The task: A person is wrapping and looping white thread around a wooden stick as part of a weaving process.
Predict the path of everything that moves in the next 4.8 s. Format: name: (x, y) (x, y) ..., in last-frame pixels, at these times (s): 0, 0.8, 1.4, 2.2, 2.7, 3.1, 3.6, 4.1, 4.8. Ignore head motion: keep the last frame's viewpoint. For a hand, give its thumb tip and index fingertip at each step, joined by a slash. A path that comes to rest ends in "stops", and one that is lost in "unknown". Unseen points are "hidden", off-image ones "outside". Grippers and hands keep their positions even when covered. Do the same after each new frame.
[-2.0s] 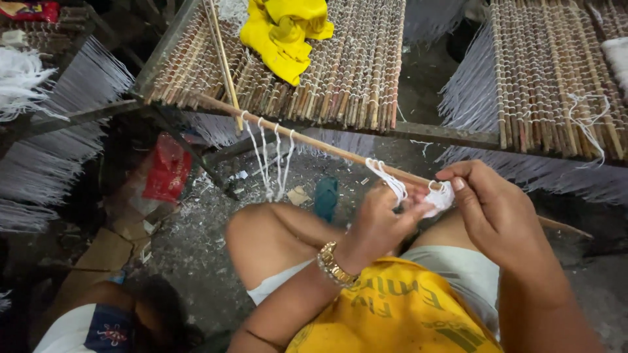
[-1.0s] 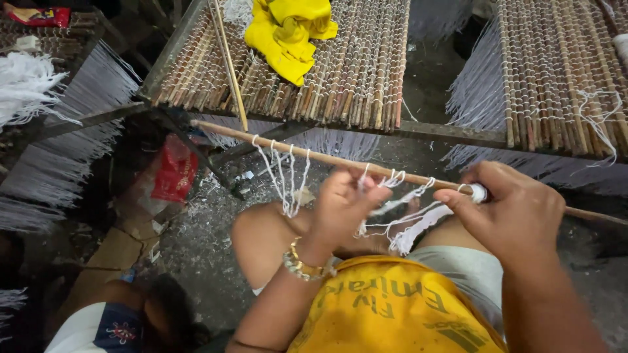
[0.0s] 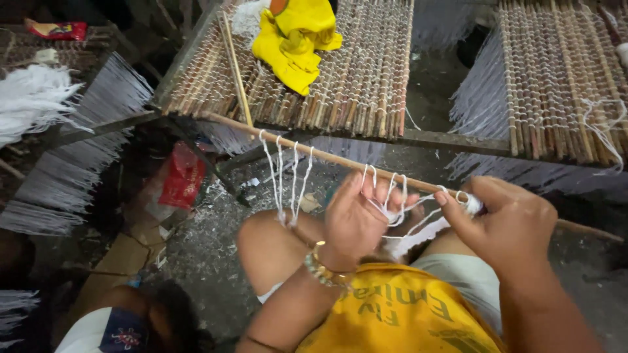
long wooden stick with thread loops: (381, 174) (392, 137) (394, 164) (351, 169) (336, 163) (337, 158) (338, 145) (334, 147) (335, 159)
bundle of white thread: (432, 228) (432, 202) (442, 189) (422, 218) (417, 213) (439, 206) (420, 206) (444, 208) (433, 209)
left hand: (356, 177)/(365, 195) (312, 165)/(325, 185) (414, 176)/(428, 169) (389, 189)/(402, 188) (399, 194)/(404, 176) (419, 204)/(423, 197) (388, 186)/(395, 181) (435, 219)/(434, 205) (417, 207)/(425, 202)
right hand: (445, 193)/(473, 207) (472, 160)/(485, 159) (468, 187)/(465, 174) (447, 202)/(461, 197) (451, 199)/(451, 192) (454, 202)/(453, 193) (463, 201)/(455, 190) (465, 199)/(456, 187) (435, 204)/(463, 200)

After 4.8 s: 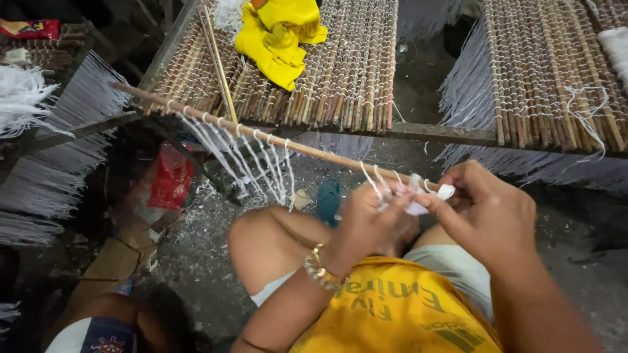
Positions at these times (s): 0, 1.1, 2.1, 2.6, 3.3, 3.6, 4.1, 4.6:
long wooden stick with thread loops: (319, 154) (318, 158) (381, 90) (390, 108) (312, 153) (281, 151) (273, 142) (272, 137)
bundle of white thread: (420, 201) (414, 207) (439, 164) (473, 182) (433, 201) (426, 210) (410, 205) (432, 203)
left hand: (404, 199)/(412, 194) (352, 179)/(363, 192) (303, 188)/(313, 209) (304, 142)/(295, 104) (418, 193)/(428, 176) (412, 202)/(421, 182) (353, 182)/(366, 182) (430, 218)/(419, 202)
right hand: (422, 196)/(449, 190) (445, 192)/(454, 176) (530, 122)/(520, 113) (517, 141)/(524, 138) (456, 200)/(451, 187) (462, 196)/(445, 185) (452, 200)/(454, 192) (460, 195)/(446, 186)

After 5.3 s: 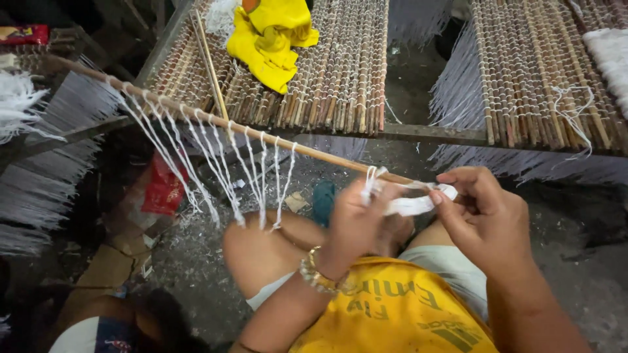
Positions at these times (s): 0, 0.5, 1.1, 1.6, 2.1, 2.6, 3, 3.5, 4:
long wooden stick with thread loops: (267, 138) (267, 143) (271, 133) (307, 126) (316, 104) (277, 134) (273, 145) (260, 125) (290, 151)
bundle of white thread: (412, 205) (400, 206) (416, 208) (420, 193) (441, 187) (422, 206) (418, 202) (435, 203) (415, 210)
left hand: (393, 193)/(396, 188) (333, 176)/(342, 174) (338, 171)/(342, 189) (309, 164)/(327, 192) (389, 209)/(396, 204) (387, 187)/(392, 182) (387, 189)/(395, 190) (426, 213)/(428, 202) (384, 201)/(399, 200)
right hand: (438, 197)/(445, 184) (449, 199)/(450, 188) (441, 197)/(441, 189) (469, 170)/(477, 160) (506, 144)/(497, 135) (454, 192)/(451, 180) (456, 194)/(450, 180) (457, 189)/(445, 178) (442, 202)/(438, 183)

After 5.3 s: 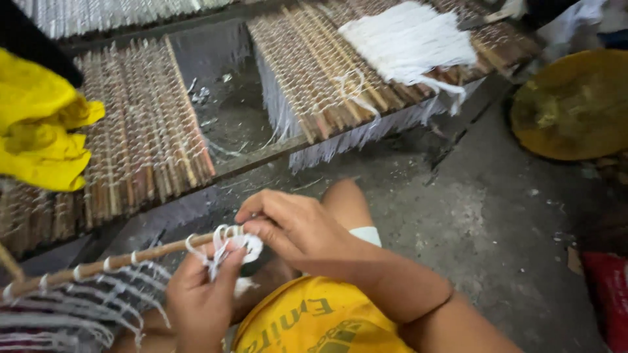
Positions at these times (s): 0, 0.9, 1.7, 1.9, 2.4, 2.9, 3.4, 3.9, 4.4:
long wooden stick with thread loops: (49, 281) outside outside outside outside outside outside outside outside
bundle of white thread: (247, 247) (120, 320) outside outside (180, 291) (226, 321) stops
left hand: (238, 259)/(230, 245) (224, 258)/(228, 243) (199, 271)/(203, 249) (172, 275)/(187, 248) (33, 305)/(46, 297) (145, 280)/(160, 265) (215, 271)/(229, 255) (175, 276)/(186, 264) (237, 270)/(240, 253)
right hand: (254, 228)/(245, 220) (257, 221)/(237, 213) (269, 233)/(227, 229) (242, 239)/(231, 236) (349, 209)/(338, 195) (381, 182)/(384, 168) (239, 250)/(220, 241) (246, 238)/(246, 229) (245, 260)/(241, 236)

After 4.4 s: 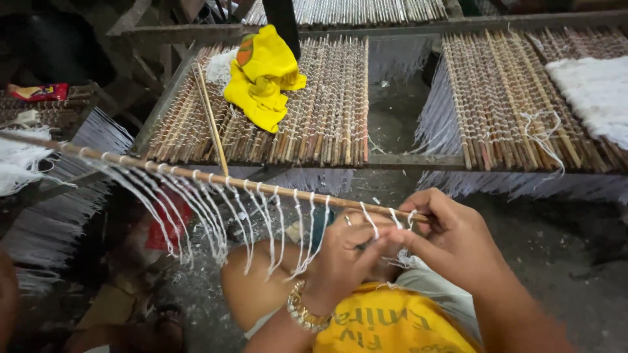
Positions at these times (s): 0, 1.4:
long wooden stick with thread loops: (221, 179) (519, 21)
left hand: (394, 240)/(399, 229) (340, 245)/(346, 254)
right hand: (397, 237)/(403, 217) (615, 62)/(621, 39)

